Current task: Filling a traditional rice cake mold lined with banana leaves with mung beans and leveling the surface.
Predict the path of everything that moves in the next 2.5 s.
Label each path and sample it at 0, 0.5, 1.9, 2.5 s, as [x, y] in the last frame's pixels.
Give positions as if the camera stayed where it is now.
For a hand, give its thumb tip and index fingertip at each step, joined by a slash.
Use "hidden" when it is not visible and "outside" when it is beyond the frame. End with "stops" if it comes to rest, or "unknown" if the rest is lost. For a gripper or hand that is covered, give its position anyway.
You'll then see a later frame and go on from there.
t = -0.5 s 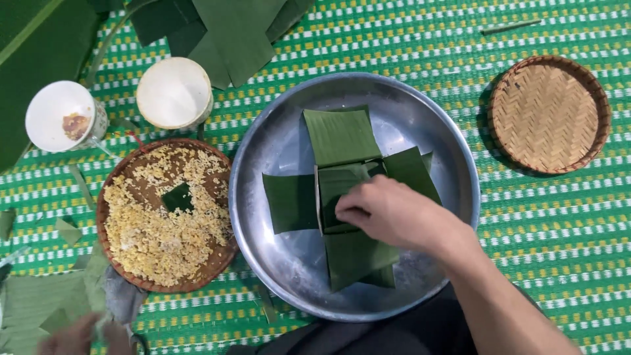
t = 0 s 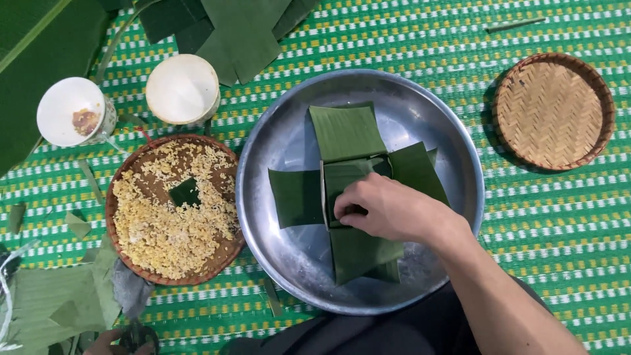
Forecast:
right hand: [343, 217]/[336, 220] [342, 219]/[334, 221] [352, 225]/[341, 226] [353, 227]/[343, 228]

